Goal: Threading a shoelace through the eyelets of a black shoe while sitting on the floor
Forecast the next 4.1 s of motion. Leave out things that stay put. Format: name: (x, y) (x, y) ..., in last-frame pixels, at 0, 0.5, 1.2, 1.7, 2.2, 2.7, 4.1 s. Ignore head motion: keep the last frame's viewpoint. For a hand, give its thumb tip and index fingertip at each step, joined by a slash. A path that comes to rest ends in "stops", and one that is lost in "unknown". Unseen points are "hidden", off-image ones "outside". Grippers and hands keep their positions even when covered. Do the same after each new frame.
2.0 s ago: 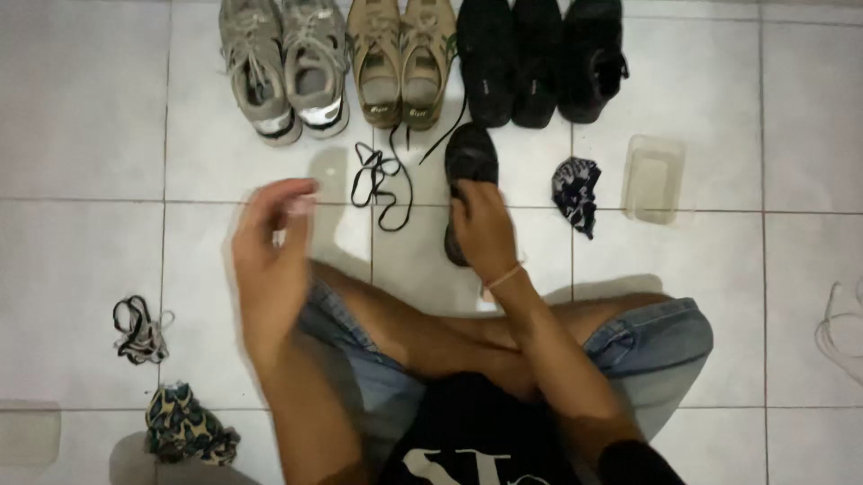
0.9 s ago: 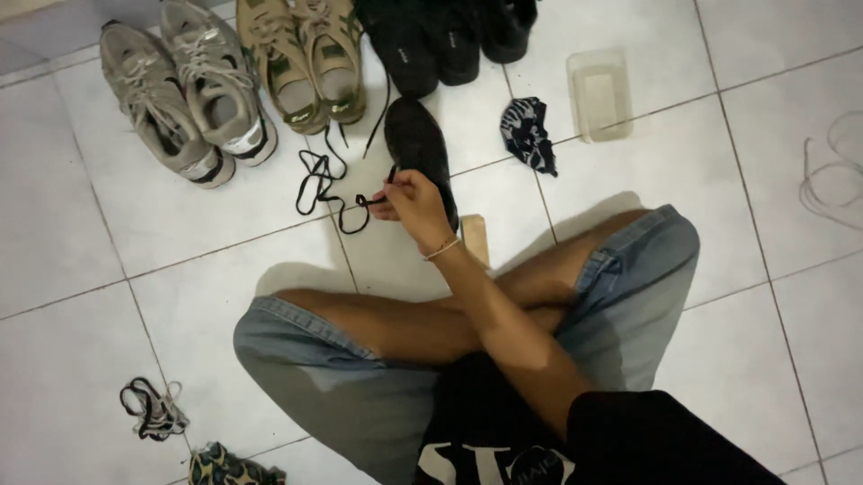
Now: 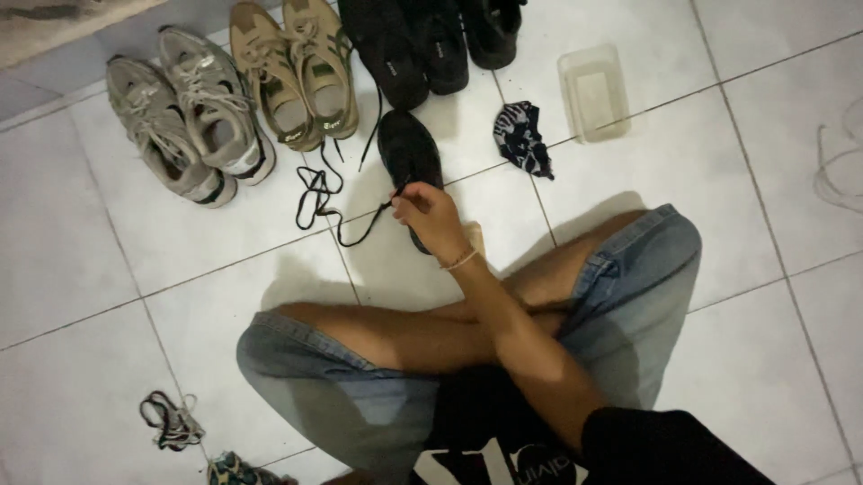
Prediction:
black shoe: (411, 164) (408, 178) (409, 196) (411, 191) (413, 189) (410, 185) (405, 180)
black shoelace: (329, 205) (310, 184) (293, 199) (301, 196) (308, 194) stops
left hand: (308, 248)/(264, 210) (366, 178)/(366, 174) (402, 163)/(396, 167) (413, 168)/(409, 175) (413, 175)/(414, 179) (406, 175)/(408, 176) (411, 176)/(398, 167)
right hand: (395, 205)/(396, 201) (395, 206)/(403, 181) (426, 182)/(425, 165) (426, 186)/(421, 169) (424, 188)/(419, 167) (422, 194)/(415, 167) (419, 171)/(417, 166)

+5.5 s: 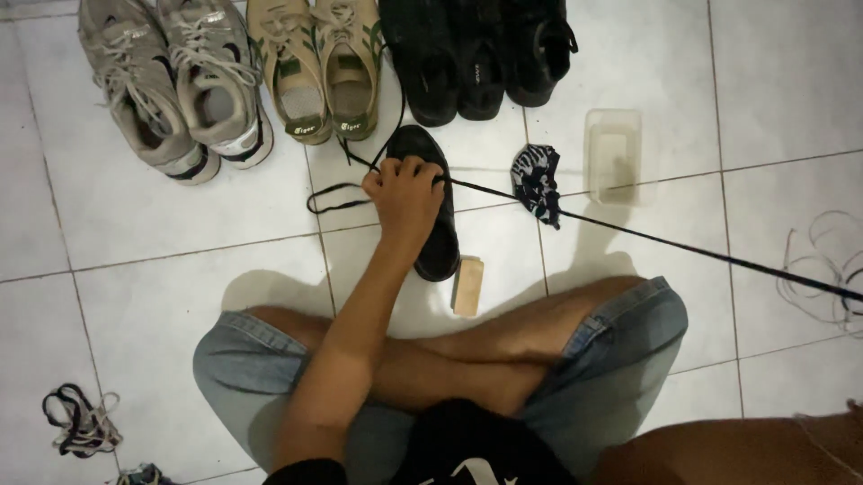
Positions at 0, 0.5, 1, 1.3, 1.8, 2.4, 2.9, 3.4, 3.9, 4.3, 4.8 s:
black shoe: (429, 202) (419, 215) (399, 214) (399, 214) (399, 214) (399, 214) (414, 208) (416, 198) (415, 193) (410, 195) (416, 187)
black shoelace: hidden (476, 219) (477, 174) (448, 171) (391, 184) (434, 179) (476, 210) (494, 203) (493, 202) stops
left hand: (441, 179)/(440, 174) (427, 181)/(433, 164) (356, 182)/(363, 180) (323, 141)/(342, 136) (388, 200)/(374, 165) (444, 191)/(431, 206) (435, 230)/(397, 179) (386, 190)/(388, 167) (383, 176)/(387, 167) (392, 180)/(387, 171) (388, 177)/(392, 173)

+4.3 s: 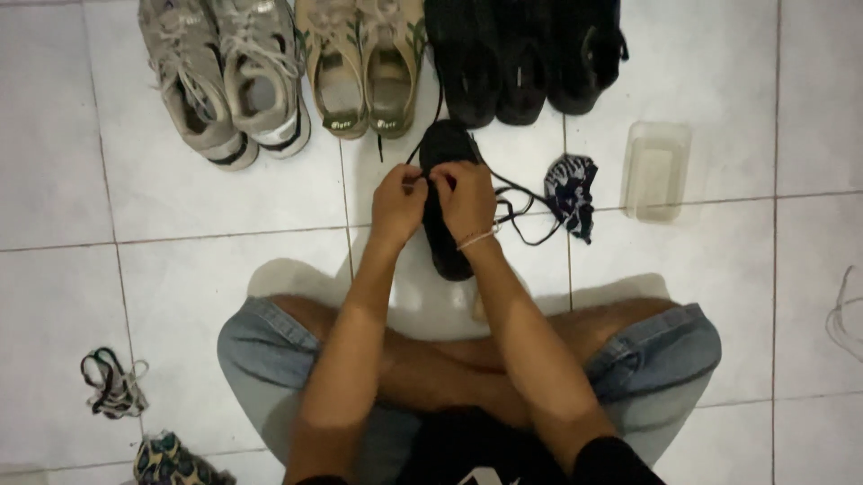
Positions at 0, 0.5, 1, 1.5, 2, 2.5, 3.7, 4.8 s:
black shoe: (442, 199) (449, 192) (444, 205) (442, 211) (432, 212) (429, 206) (440, 225) (427, 198)
black shoelace: (520, 210) (520, 206) (523, 208) (520, 209) (391, 175) (402, 187) (402, 187) (384, 158)
left hand: (423, 182)/(420, 172) (420, 179)/(424, 175) (424, 176)/(422, 173) (418, 172)/(422, 174) (264, 165)/(268, 163) (386, 172)/(399, 191) (297, 157)/(327, 153) (407, 177)/(392, 172)
right hand: (435, 175)/(432, 174) (442, 177)/(429, 142) (438, 179)/(438, 175) (430, 182)/(436, 178) (429, 193)/(441, 202) (419, 193)/(433, 195) (525, 157)/(517, 157) (435, 195)/(442, 162)

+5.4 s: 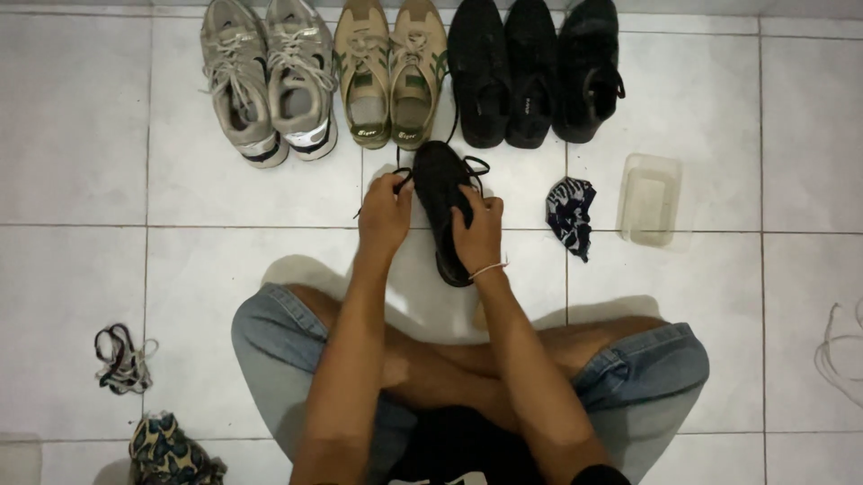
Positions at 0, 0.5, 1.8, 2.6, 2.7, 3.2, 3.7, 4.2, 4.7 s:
black shoe: (445, 212) (456, 214) (456, 214) (456, 214) (456, 214) (447, 211) (456, 205) (456, 205) (465, 206)
black shoelace: (407, 175) (501, 212) (447, 191) (415, 194) (323, 231) (348, 226) (400, 209) (402, 208) (506, 185)
left hand: (410, 185)/(404, 185) (446, 144)/(465, 120) (152, 165)/(160, 159) (350, 188)/(340, 162) (416, 190)/(413, 171) (422, 177)/(421, 183) (382, 190)/(379, 181) (293, 184)/(284, 183) (474, 197)/(478, 173)
right hand: (454, 209)/(460, 185) (552, 160)/(563, 102) (757, 178)/(763, 154) (532, 192)/(539, 167) (488, 193)/(494, 174) (454, 198)/(457, 176) (516, 186)/(515, 172) (510, 171)/(515, 175) (780, 197)/(786, 179)

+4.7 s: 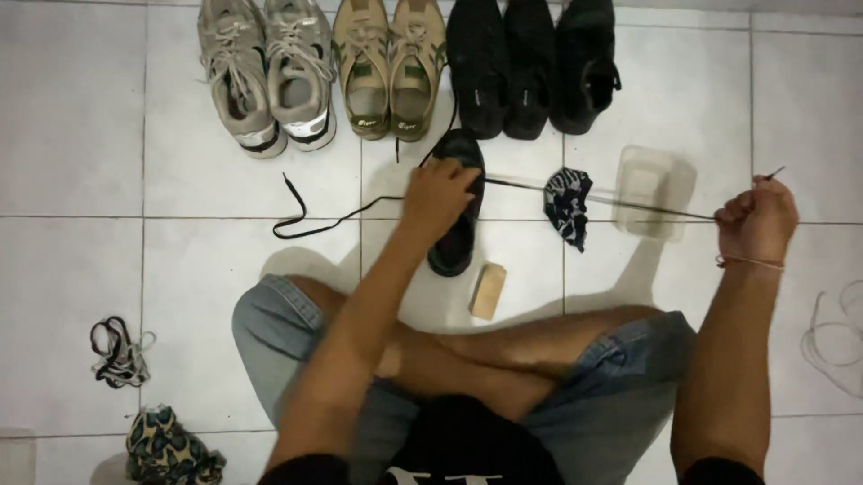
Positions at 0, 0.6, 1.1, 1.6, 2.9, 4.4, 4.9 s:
black shoelace: (499, 183) (503, 185) (499, 181) (384, 190) (385, 194) (387, 210) (408, 206)
left hand: (468, 195)/(472, 171) (477, 182)/(471, 176) (453, 199)/(441, 182) (441, 187)/(434, 181) (442, 185)/(439, 188) (366, 198)/(361, 189) (398, 214)/(403, 219)
right hand: (758, 194)/(763, 177) (766, 214)/(774, 196) (621, 151)/(613, 145) (450, 194)/(451, 188) (449, 194)/(449, 190) (453, 200)/(461, 205) (456, 197)/(463, 203)

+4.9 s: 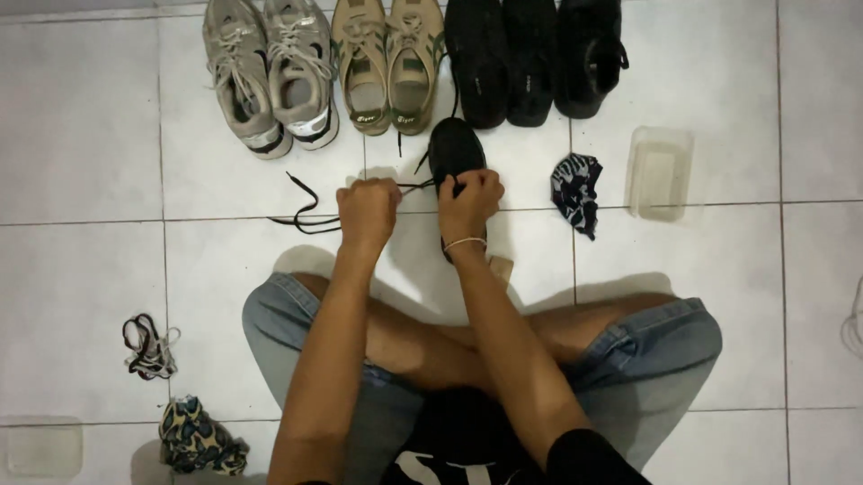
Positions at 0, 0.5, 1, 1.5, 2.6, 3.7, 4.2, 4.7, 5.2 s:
black shoelace: (402, 189) (356, 210) (366, 168) (367, 177) (390, 177) (378, 198) stops
left hand: (391, 197)/(397, 203) (427, 167)/(425, 173) (206, 124)/(222, 142) (311, 124)/(314, 104) (376, 190)/(378, 184) (467, 177)/(458, 185) (457, 180)/(460, 178) (463, 184)/(462, 180) (468, 187)/(466, 184)
right hand: (449, 178)/(457, 184) (453, 203)/(467, 183) (476, 195)/(472, 189) (472, 193)/(467, 194) (466, 199)/(469, 191) (486, 191)/(482, 184) stops

